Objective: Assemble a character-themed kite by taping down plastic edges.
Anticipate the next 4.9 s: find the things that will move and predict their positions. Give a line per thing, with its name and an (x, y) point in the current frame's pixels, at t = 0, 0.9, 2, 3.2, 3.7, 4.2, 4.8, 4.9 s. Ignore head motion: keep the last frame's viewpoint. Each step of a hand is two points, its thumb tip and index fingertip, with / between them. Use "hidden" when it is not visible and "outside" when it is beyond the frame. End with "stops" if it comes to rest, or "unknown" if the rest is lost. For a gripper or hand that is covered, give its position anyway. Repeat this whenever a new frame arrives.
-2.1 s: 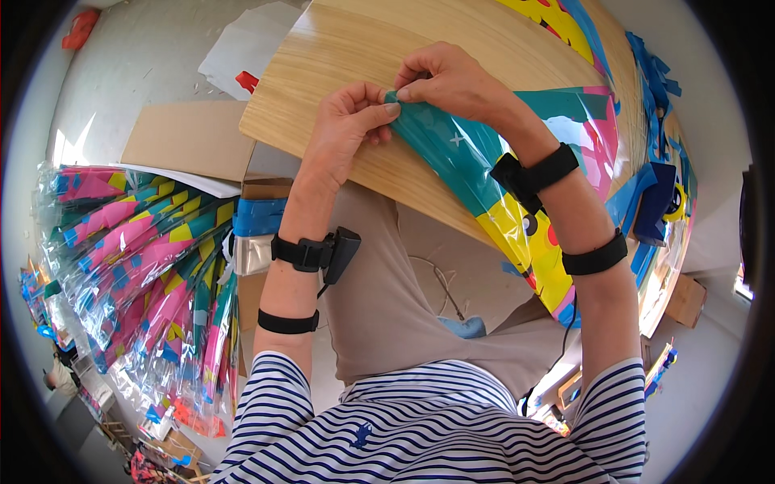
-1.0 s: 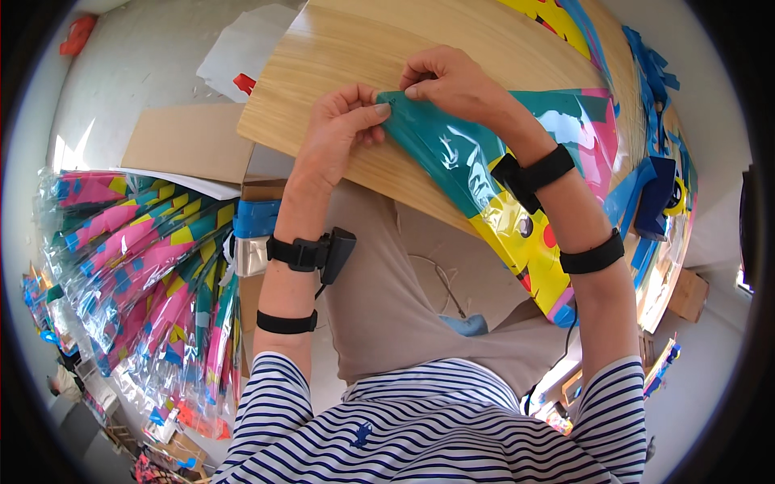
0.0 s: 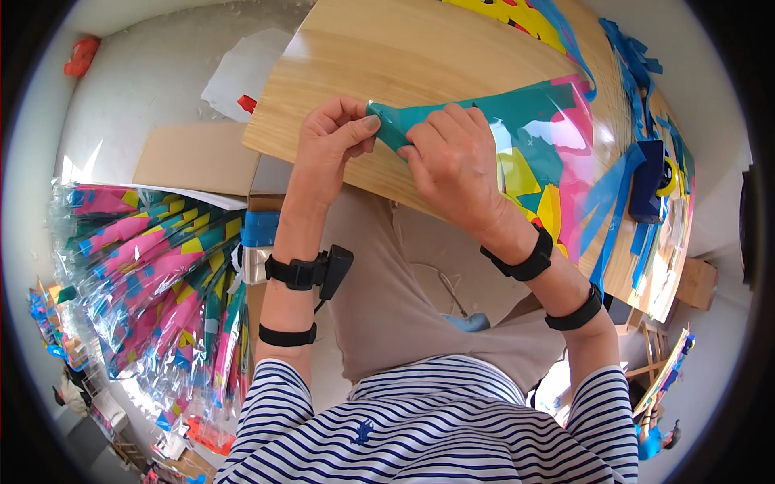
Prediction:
teal and pink Pikachu kite: (515, 163) (600, 219) (638, 308) (596, 303) (587, 133) (631, 57) (516, 107) (514, 110)
left hand: (373, 120)/(371, 113) (447, 220)/(440, 200) (530, 361)/(581, 386) (378, 385)/(425, 442) outside unknown
right hand: (413, 151)/(423, 150) (501, 261)/(519, 274) (542, 331)/(570, 334) (615, 289)/(616, 288) (679, 124)/(679, 119) unknown

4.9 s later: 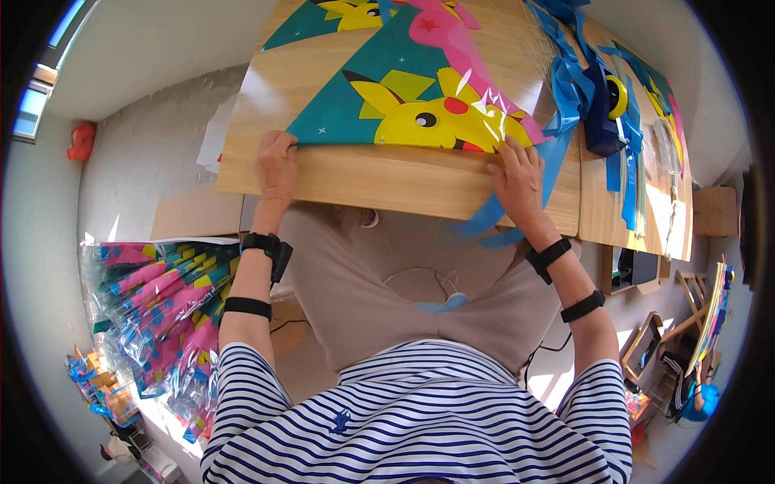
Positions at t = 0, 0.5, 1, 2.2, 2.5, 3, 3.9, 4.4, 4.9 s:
left hand: (293, 145)/(294, 141) (298, 156)/(301, 150) (317, 181)/(309, 155) (289, 147)/(287, 142) (289, 149)/(287, 143) (288, 148)/(287, 143) (291, 148)/(286, 146) (281, 146)/(283, 140) (384, 166)/(383, 144)
right hand: (496, 168)/(502, 147) (432, 178)/(435, 144) (375, 191)/(377, 149) (380, 192)/(378, 148) unknown

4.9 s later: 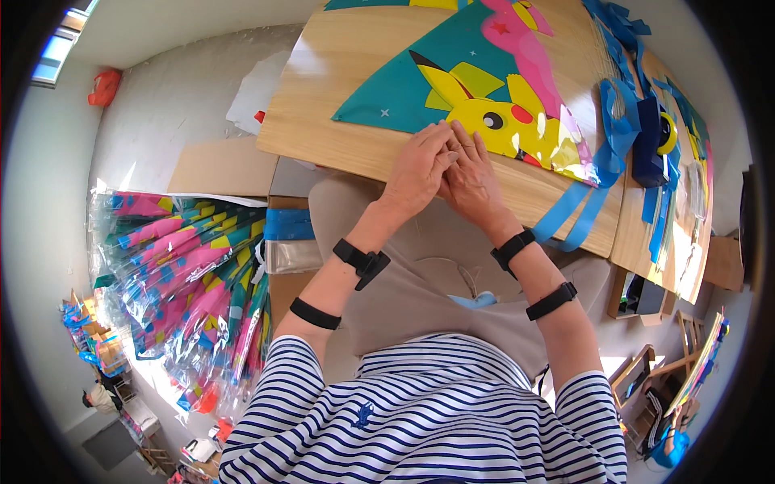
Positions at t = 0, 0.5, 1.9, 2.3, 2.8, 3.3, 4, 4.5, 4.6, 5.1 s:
teal and pink Pikachu kite: (484, 91) (487, 92) (485, 95) (480, 95) (487, 89) (490, 98) (496, 101) (490, 99) stops
blue plastic kite tail ribbons: (615, 139) (615, 139) (658, 218) (663, 235) (571, 49) (465, 113) (476, 117) (467, 131) (458, 143) (461, 139)
left hand: (444, 153)/(447, 131) (438, 154)/(438, 133) (426, 152)/(427, 133) (428, 153)/(426, 133) (441, 156)/(439, 137) (436, 159)/(437, 137) (428, 157)/(430, 136) stops
right hand: (428, 177)/(436, 134) (458, 177)/(468, 139) (721, 258)/(718, 237) unknown

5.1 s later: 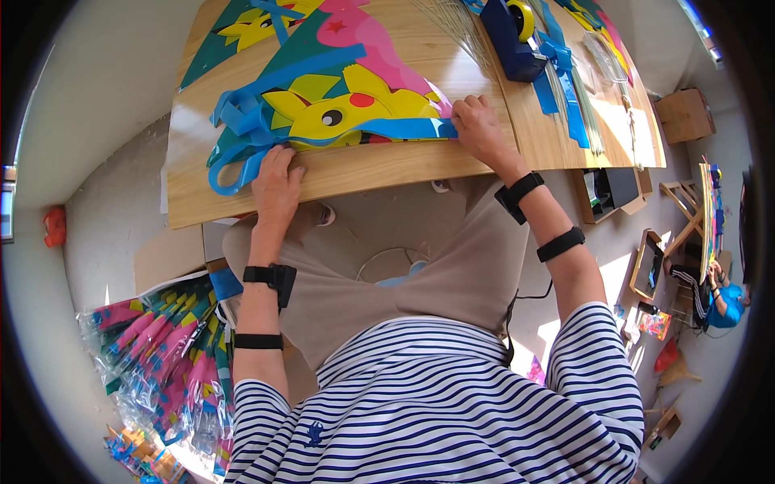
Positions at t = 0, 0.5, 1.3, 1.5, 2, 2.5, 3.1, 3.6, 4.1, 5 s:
blue plastic kite tail ribbons: (327, 139) (325, 138) (324, 137) (326, 138) (323, 133) (311, 132) (299, 132) (290, 134) (292, 136) (296, 138)
left hand: (299, 170)/(292, 153) (300, 170)/(294, 154) (301, 171)/(294, 154) (301, 171)/(294, 154) (271, 161)/(261, 139) (215, 157)/(201, 137) (173, 133)/(177, 123) (173, 154)/(181, 136) (189, 122)/(202, 105) (245, 144)/(246, 136)
right hand: (457, 118)/(455, 115) (459, 122)/(456, 114) (424, 133)/(416, 110) (393, 151)/(395, 117) (383, 168)/(393, 123) (386, 168)/(395, 121) stops

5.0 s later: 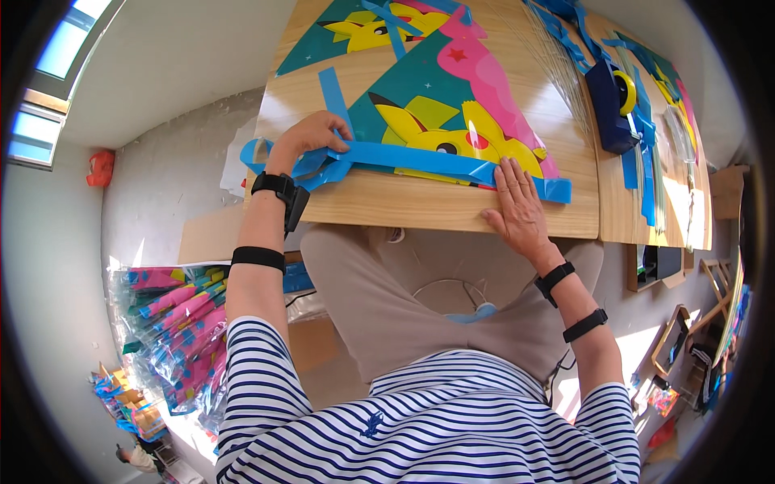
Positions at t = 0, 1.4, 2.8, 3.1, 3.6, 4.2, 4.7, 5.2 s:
blue plastic kite tail ribbons: (394, 156) (392, 157) (369, 173) (340, 158) (367, 157) (393, 160) (398, 162) (413, 163)
left hand: (344, 150)/(346, 142) (347, 154)/(340, 139) (259, 189)/(253, 183) (212, 170)/(208, 164) (230, 155)/(229, 148) (357, 156)/(350, 145) (350, 155)/(345, 146) (417, 185)/(421, 169)

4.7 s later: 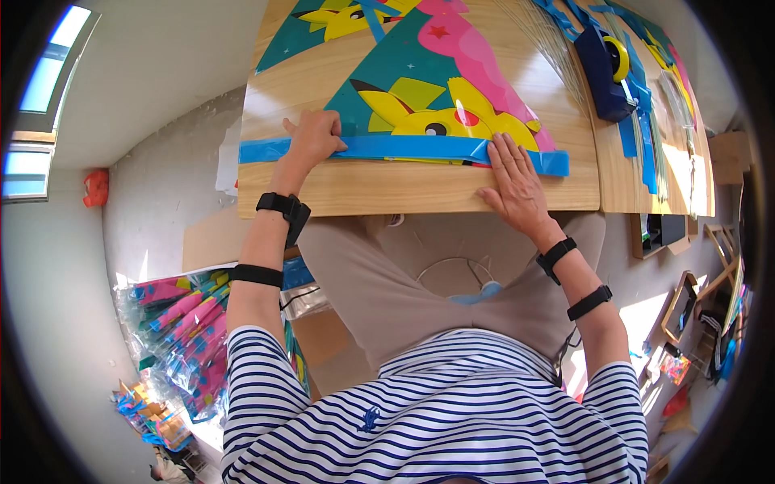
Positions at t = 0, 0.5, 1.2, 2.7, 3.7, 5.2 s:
blue plastic kite tail ribbons: (387, 146) (402, 147) (414, 146) (422, 147) (408, 146) (401, 147)
left hand: (338, 145)/(332, 136) (409, 168)/(412, 152) (403, 165)/(404, 149) (457, 167)/(461, 154) (459, 165)/(463, 153) (461, 175)/(466, 157)
right hand: (481, 188)/(494, 144) (478, 188)/(492, 144) (475, 182)/(489, 143) (514, 183)/(536, 143) (506, 140)/(502, 133) (465, 195)/(472, 148)

